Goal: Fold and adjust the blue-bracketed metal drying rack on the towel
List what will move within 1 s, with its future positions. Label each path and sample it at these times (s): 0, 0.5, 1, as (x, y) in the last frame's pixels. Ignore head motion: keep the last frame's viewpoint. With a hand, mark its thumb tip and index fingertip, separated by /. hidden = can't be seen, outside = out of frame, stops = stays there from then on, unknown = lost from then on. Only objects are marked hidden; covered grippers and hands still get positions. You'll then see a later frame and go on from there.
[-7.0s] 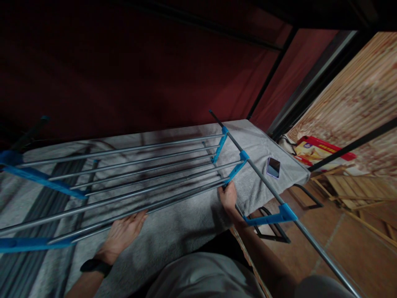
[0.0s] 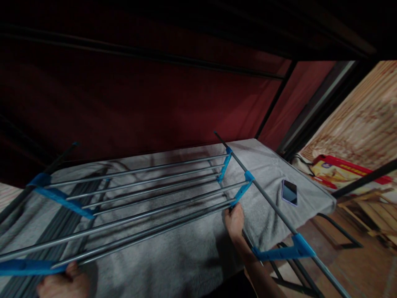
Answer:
gray metal rod: (171, 226) (168, 226) (170, 234)

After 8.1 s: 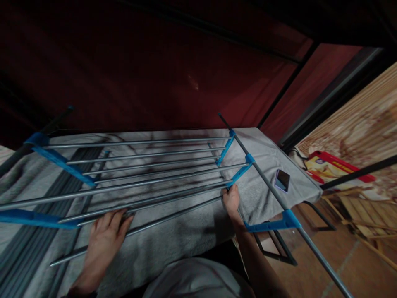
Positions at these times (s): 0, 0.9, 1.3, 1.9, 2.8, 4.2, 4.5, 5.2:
gray metal rod: (161, 221) (167, 220) (167, 216) (168, 213) (165, 210) (163, 194) (162, 193) (163, 199)
right hand: (226, 190)/(227, 187) (231, 191)/(233, 188) (229, 187)/(221, 189) (229, 179)/(227, 184) (230, 178)/(228, 181) (238, 183)/(242, 172) (238, 183)/(242, 172) (232, 189)/(237, 184)

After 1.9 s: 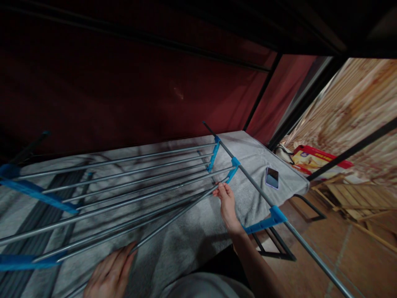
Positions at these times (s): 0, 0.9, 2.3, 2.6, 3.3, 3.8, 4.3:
gray metal rod: (160, 229) (157, 226) (153, 210) (152, 209) (154, 215) (156, 212) (153, 213)
left hand: (128, 265)/(137, 251) (129, 259)/(137, 242) (121, 237)/(128, 218) (122, 232)/(127, 215) (124, 231)/(131, 218) (123, 231)/(132, 218) outside
right hand: (219, 185)/(218, 189) (221, 183)/(219, 186) (229, 187)/(232, 176) (229, 187)/(233, 175) (224, 193)/(229, 188) (203, 193)/(202, 193) (204, 190)/(203, 192)

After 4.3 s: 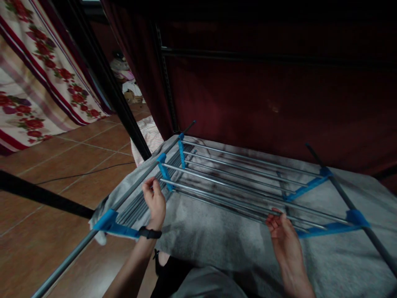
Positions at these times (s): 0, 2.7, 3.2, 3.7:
left hand: (156, 181)/(157, 180) (159, 157)/(162, 169) (162, 162)/(166, 170) (163, 162)/(169, 169)
right hand: (282, 215)/(277, 216) (169, 178)/(168, 178) (170, 179)/(167, 174) (169, 175)/(169, 174)

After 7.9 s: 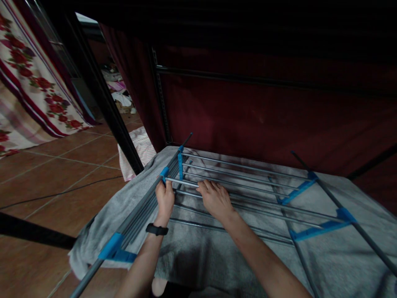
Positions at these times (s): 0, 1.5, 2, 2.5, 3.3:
right hand: (199, 190)/(198, 190) (200, 188)/(201, 187) (199, 188)/(199, 187) (203, 191)/(204, 190) (202, 197)/(200, 186)

